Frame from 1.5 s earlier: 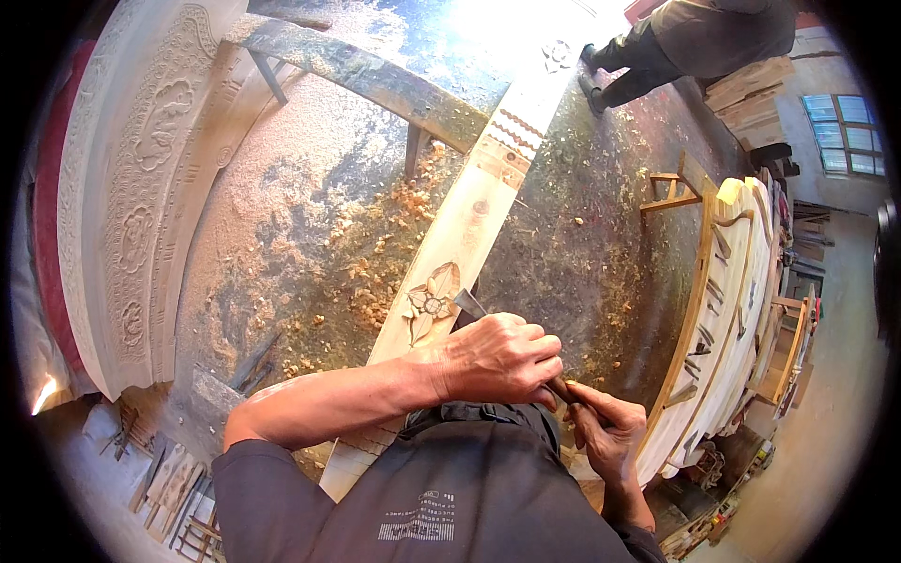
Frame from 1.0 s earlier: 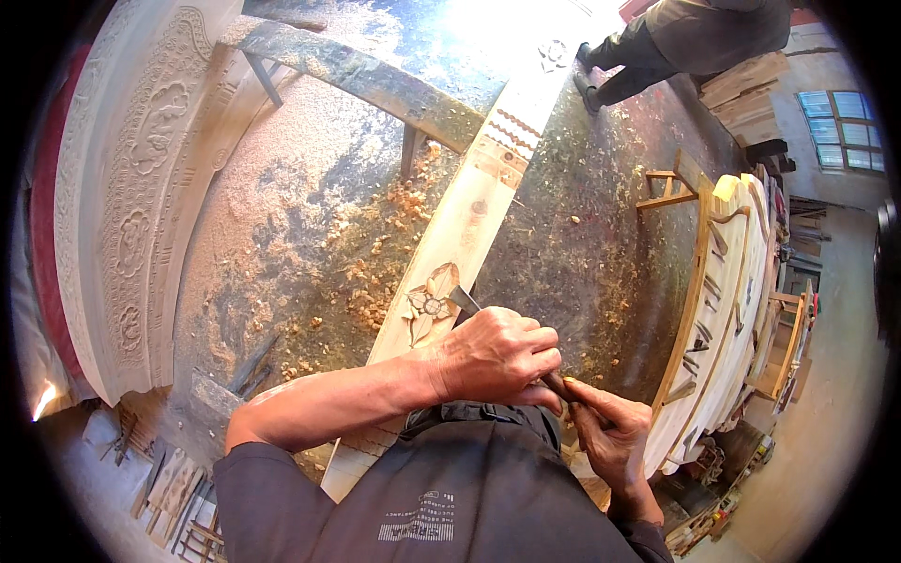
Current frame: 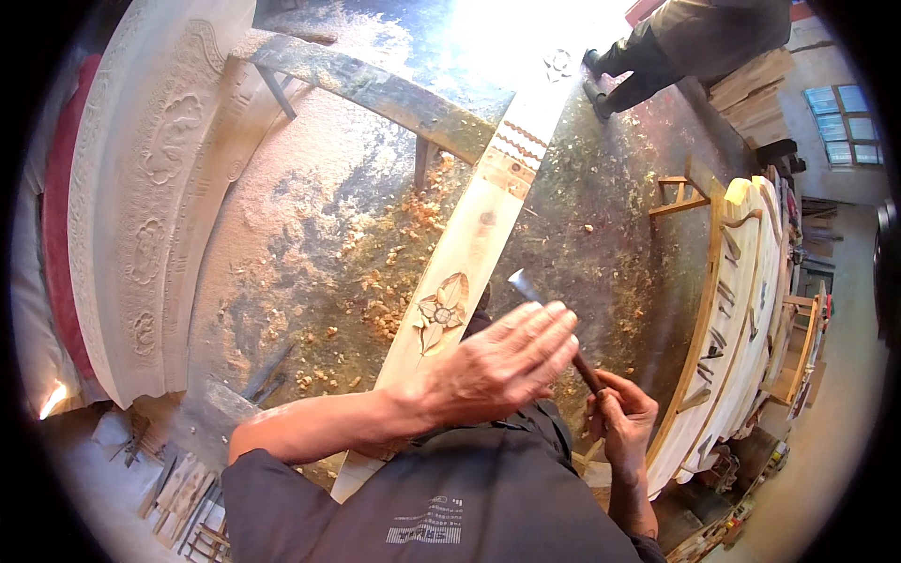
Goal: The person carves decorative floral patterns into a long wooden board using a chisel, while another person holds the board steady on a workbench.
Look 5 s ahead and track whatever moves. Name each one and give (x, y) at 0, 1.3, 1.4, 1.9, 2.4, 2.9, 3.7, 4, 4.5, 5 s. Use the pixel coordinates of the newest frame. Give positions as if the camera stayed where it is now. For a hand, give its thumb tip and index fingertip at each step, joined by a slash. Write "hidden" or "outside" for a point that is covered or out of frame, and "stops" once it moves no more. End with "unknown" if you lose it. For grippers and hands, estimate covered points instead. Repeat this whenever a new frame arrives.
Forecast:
wood-handled carving chisel: (566, 346) (528, 398) (547, 402) (505, 415) (429, 371) (380, 395) (374, 433) stops
left hand: (548, 398)/(562, 335) (439, 377)/(449, 367) (434, 375)/(437, 367) (436, 383)/(437, 369) (380, 405)/(373, 383) (289, 472)/(309, 427) (281, 534)/(330, 456) (284, 522)/(339, 443) (279, 525)/(336, 443) (288, 523)/(324, 439)
right hand: (601, 392)/(596, 372) (580, 426)/(559, 388) (603, 435)/(582, 392) (487, 425)/(483, 400) (405, 387)/(401, 351) (382, 420)/(337, 404) (378, 465)/(353, 453) (376, 467)/(375, 446) (377, 470)/(359, 449) (380, 473)/(376, 443)

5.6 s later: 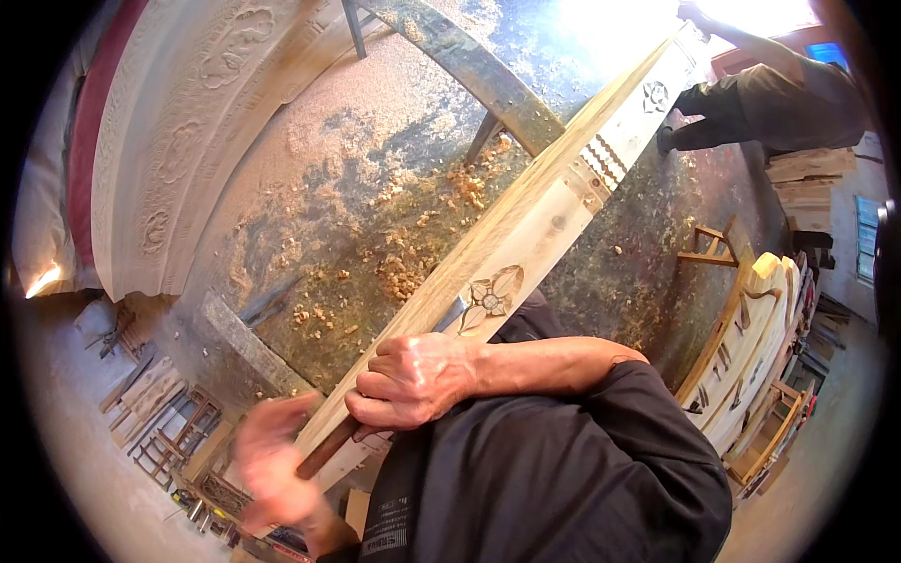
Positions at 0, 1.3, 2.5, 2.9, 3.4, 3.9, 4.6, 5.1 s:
wood-handled carving chisel: (380, 393) (360, 365) (408, 444) (371, 377) (374, 369) (363, 354) (371, 382) (376, 382)
left hand: (239, 533)/(276, 394) (174, 485)/(249, 352) (298, 375)/(312, 347) (185, 439)/(296, 377) (234, 454)/(326, 365) (240, 445)/(320, 334) (245, 476)/(316, 383) (255, 464)/(324, 381)
right hand: (365, 428)/(363, 395) (338, 389)/(337, 355) (393, 448)/(378, 430) (349, 409)/(346, 380) (352, 405)/(351, 374) (333, 385)/(360, 361) (349, 417)/(364, 392) (357, 416)/(372, 393)

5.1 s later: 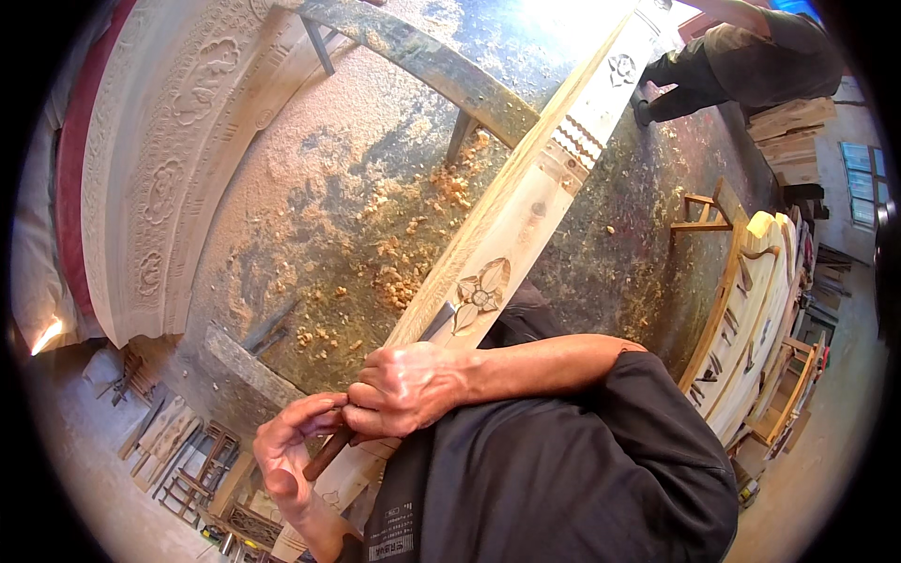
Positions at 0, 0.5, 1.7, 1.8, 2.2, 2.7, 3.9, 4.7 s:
wood-handled carving chisel: (377, 394) (375, 399) (379, 394) (384, 405) (381, 399) (381, 390) (366, 380) (365, 385)
left hand: (266, 489)/(327, 400) (278, 520)/(333, 405) (290, 508)/(329, 397) (284, 534)/(326, 414) (278, 523)/(327, 417) (284, 511)/(330, 405) (220, 478)/(303, 402) (247, 522)/(310, 409)
right hand: (365, 430)/(376, 406) (363, 430)/(375, 406) (366, 421)/(375, 395) (366, 428)/(370, 400) (368, 438)/(374, 409) (372, 429)/(377, 398) (349, 417)/(355, 384) (353, 422)/(357, 388)

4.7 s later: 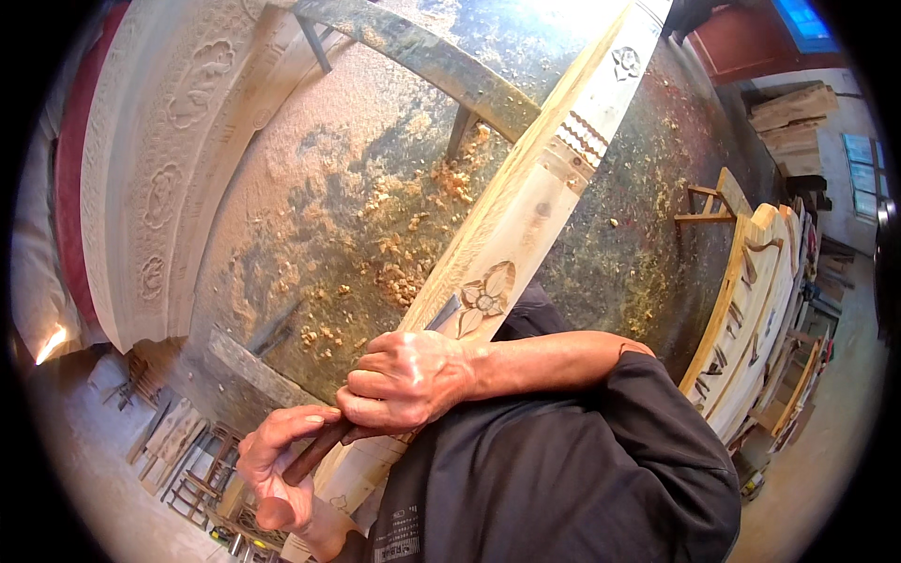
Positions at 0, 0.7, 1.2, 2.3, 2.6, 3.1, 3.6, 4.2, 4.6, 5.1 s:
wood-handled carving chisel: (369, 394) (358, 379) (393, 427) (414, 449) (394, 422) (356, 375) (360, 370) (352, 370) (339, 354) (364, 383)
left hand: (257, 536)/(315, 420) (271, 514)/(303, 389) (217, 513)/(284, 411) (460, 294)/(457, 283) (391, 261)/(386, 256) (376, 438)/(339, 347) (377, 434)/(339, 352) (363, 428)/(340, 362) (362, 428)/(333, 348) (339, 438)/(337, 335)
right hand: (359, 430)/(361, 397) (341, 406)/(340, 372) (376, 436)/(368, 416) (393, 468)/(388, 444) (377, 443)/(367, 419) (345, 392)/(337, 370) (349, 378)/(335, 346) (344, 394)/(348, 374) (324, 376)/(320, 339) (358, 408)/(348, 388)

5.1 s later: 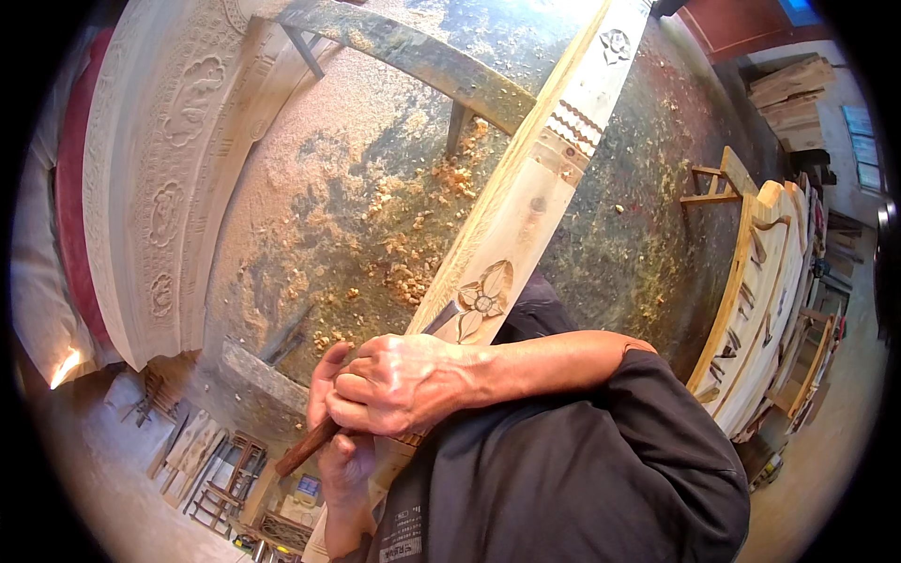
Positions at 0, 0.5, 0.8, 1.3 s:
left hand: (342, 447)/(340, 343) (340, 437)/(350, 350) (337, 426)/(350, 347) (338, 424)/(351, 345)

